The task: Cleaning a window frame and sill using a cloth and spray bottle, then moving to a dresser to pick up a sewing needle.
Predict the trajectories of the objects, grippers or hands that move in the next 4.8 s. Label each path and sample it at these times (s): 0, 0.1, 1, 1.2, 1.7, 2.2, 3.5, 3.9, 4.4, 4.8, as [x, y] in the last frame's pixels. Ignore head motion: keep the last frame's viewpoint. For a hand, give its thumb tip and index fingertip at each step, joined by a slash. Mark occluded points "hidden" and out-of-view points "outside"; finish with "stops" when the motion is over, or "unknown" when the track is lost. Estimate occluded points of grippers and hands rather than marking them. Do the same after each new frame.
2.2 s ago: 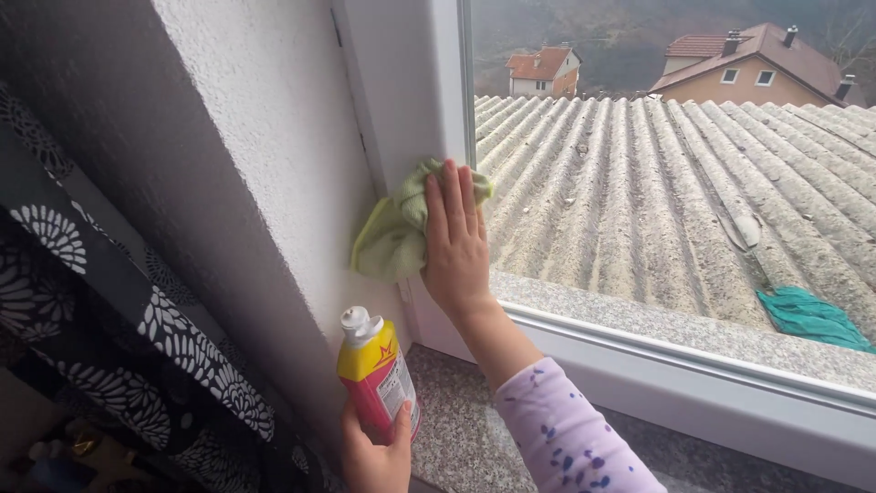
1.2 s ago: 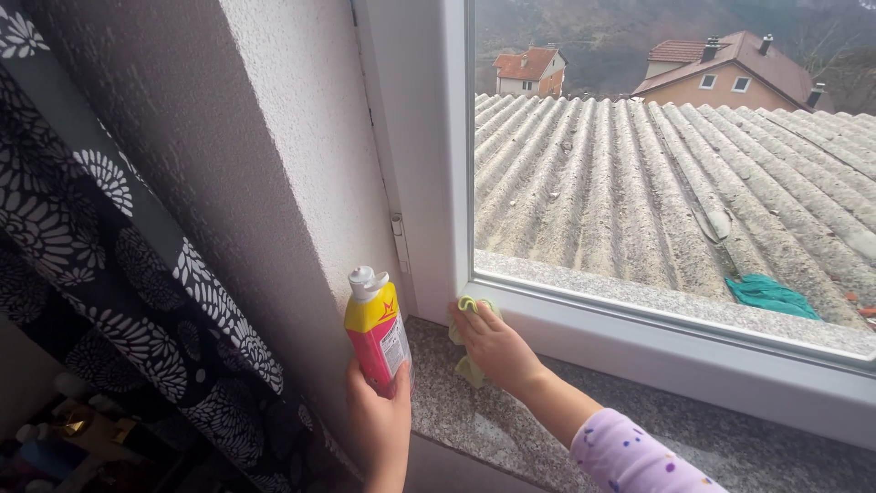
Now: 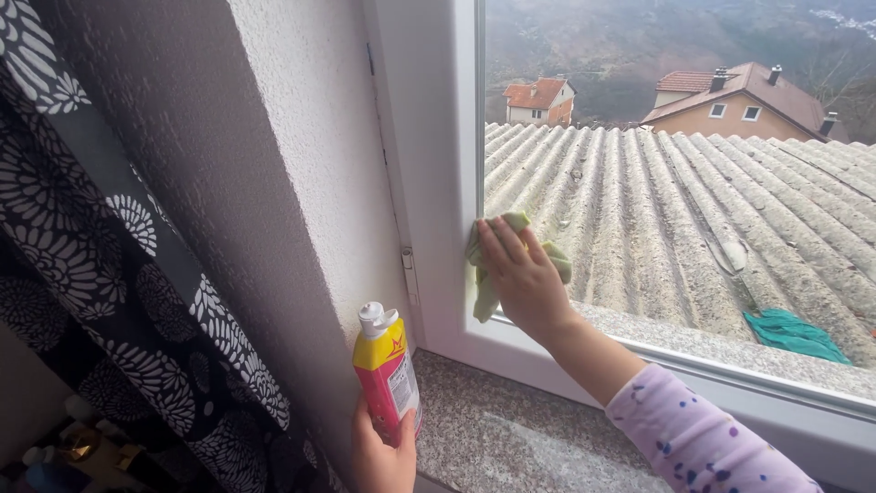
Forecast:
light green cleaning cloth: [504, 257] [505, 288] [516, 326] [534, 344] [684, 423] outside outside outside outside outside
pink and yellow cleaner bottle: [386, 373] [387, 373] [386, 372] [385, 373] [377, 371] [472, 390] outside outside outside outside
left hand: [416, 415]/[368, 391] [416, 414]/[368, 392] [416, 413]/[367, 390] [413, 412]/[364, 390] [407, 406]/[360, 389] [499, 435]/[455, 410] outside outside outside outside
right hand: [493, 267]/[476, 235] [500, 302]/[477, 268] [507, 354]/[480, 325] [530, 365]/[503, 335] [695, 432]/[659, 388] outside outside outside outside outside

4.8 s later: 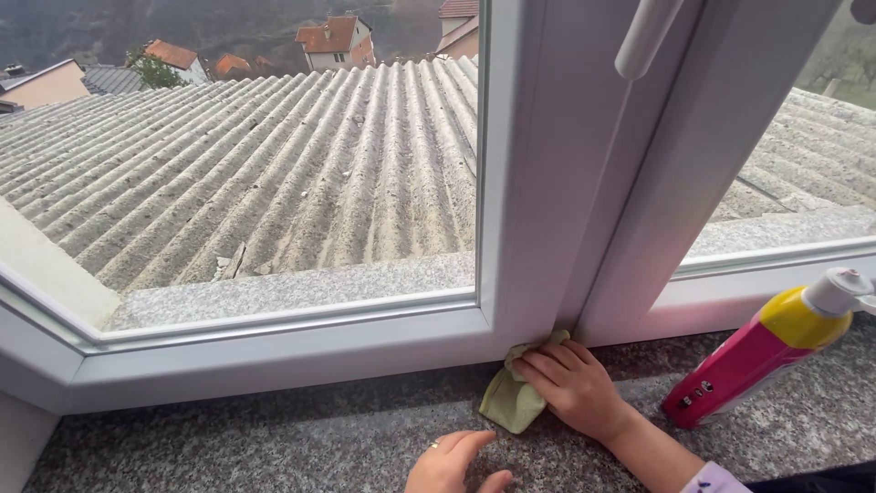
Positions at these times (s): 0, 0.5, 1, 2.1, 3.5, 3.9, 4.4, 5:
light green cleaning cloth: [517, 388] [491, 374] [443, 373] [481, 380] [507, 376] [510, 373] [466, 367] [392, 397]
left hand: [510, 466]/[497, 433] [508, 408]/[495, 371] [442, 401]/[456, 378] [485, 417]/[497, 381] [498, 418]/[525, 383] [500, 418]/[529, 380] [463, 412]/[481, 386] [379, 442]/[398, 413]
right hand: [530, 372]/[516, 363] [512, 366]/[497, 352] [454, 364]/[448, 354] [489, 367]/[481, 363] [525, 370]/[523, 348] [532, 370]/[539, 357] [483, 359]/[485, 349] [409, 378]/[410, 376]

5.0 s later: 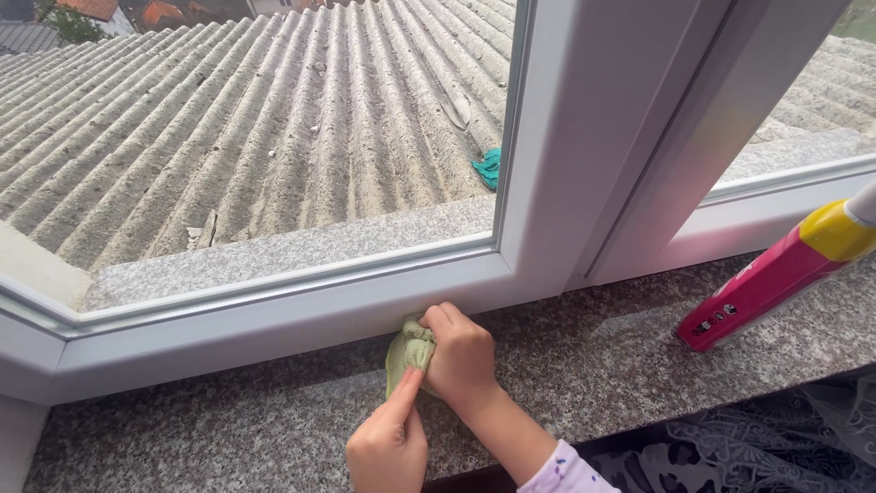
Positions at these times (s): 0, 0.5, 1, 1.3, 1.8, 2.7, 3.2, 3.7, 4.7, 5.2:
light green cleaning cloth: [409, 355] [538, 324] [478, 337] [568, 314] [557, 320] [556, 320] [556, 318] [556, 319] [569, 333] [696, 444]
left hand: [401, 400]/[419, 370] [531, 375]/[558, 341] [480, 386]/[504, 353] [572, 362]/[596, 332] [562, 366]/[588, 338] [552, 372]/[580, 346] [551, 373]/[580, 345] [551, 379]/[581, 348] [577, 387]/[591, 362] [660, 452]/[687, 438]
right hand: [424, 334]/[426, 332] [566, 316]/[561, 302] [498, 328]/[495, 317] [599, 315]/[591, 296] [588, 314]/[581, 305] [587, 306]/[581, 299] [583, 297]/[576, 299] [587, 297]/[579, 298] [596, 321]/[594, 310] outside/[682, 418]

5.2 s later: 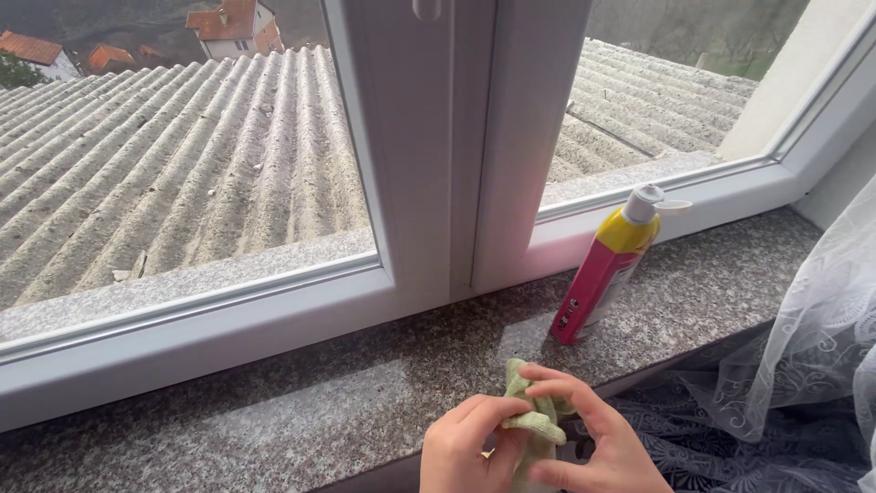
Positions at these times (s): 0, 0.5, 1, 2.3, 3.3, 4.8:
light green cleaning cloth: [534, 418] [650, 413] [694, 240] [506, 409] [510, 411] [490, 407]
left hand: [510, 430]/[525, 414] [625, 278]/[576, 219] [633, 256]/[609, 218] [464, 372]/[461, 347] [398, 438]/[392, 407] [424, 427]/[421, 397]
right hand: [531, 466]/[525, 398] [712, 335]/[713, 351] [663, 176]/[639, 179] [502, 323]/[498, 311] [472, 319]/[446, 308] [477, 328]/[437, 302]

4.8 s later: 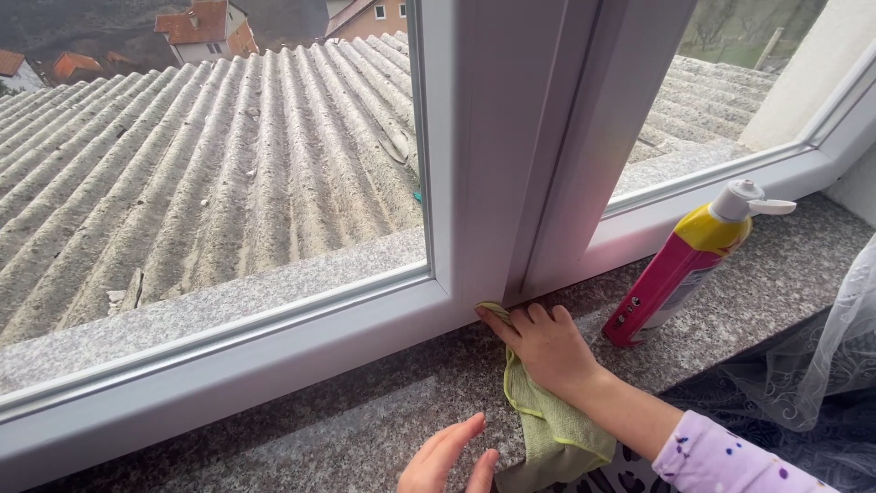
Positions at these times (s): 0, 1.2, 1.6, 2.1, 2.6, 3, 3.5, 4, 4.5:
light green cleaning cloth: [550, 418] [568, 418] [565, 414] [545, 422] [547, 421] [542, 433] [524, 434] [487, 451] [440, 463]
left hand: [495, 448]/[486, 415] [539, 468]/[532, 432] [530, 463]/[522, 429] [526, 452]/[520, 419] [487, 449]/[479, 416] [464, 455]/[453, 424] [443, 459]/[431, 429] [364, 469]/[348, 445] [336, 482]/[323, 461]
right hand: [526, 334]/[483, 310] [546, 332]/[500, 311] [538, 332]/[488, 309] [482, 330]/[431, 315] [513, 330]/[455, 305] [499, 336]/[454, 311] [478, 337]/[432, 315] [428, 353]/[387, 331] [378, 366]/[326, 350]

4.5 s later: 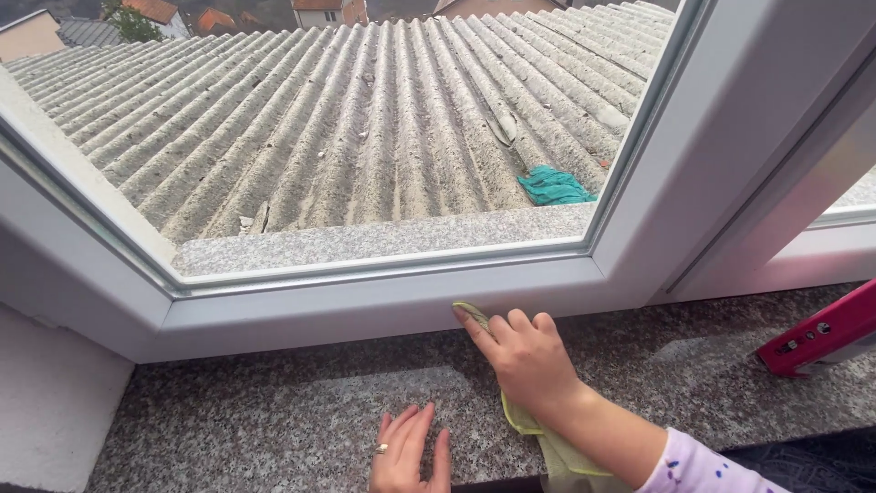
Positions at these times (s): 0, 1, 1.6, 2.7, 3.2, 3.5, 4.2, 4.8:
light green cleaning cloth: [554, 441] [582, 431] [572, 434] [495, 444] [576, 396] [561, 406] [362, 427] [281, 489]
left hand: [444, 429]/[433, 407] [445, 429]/[435, 408] [444, 428]/[434, 408] [436, 429]/[430, 408] [442, 426]/[432, 407] [442, 427]/[433, 405] [383, 460]/[376, 444] outside
right hand: [500, 334]/[457, 306] [566, 339]/[517, 315] [511, 346]/[468, 323] [420, 343]/[373, 320] [594, 303]/[590, 254] [558, 297]/[568, 258] [310, 338]/[309, 289] [200, 357]/[200, 307]

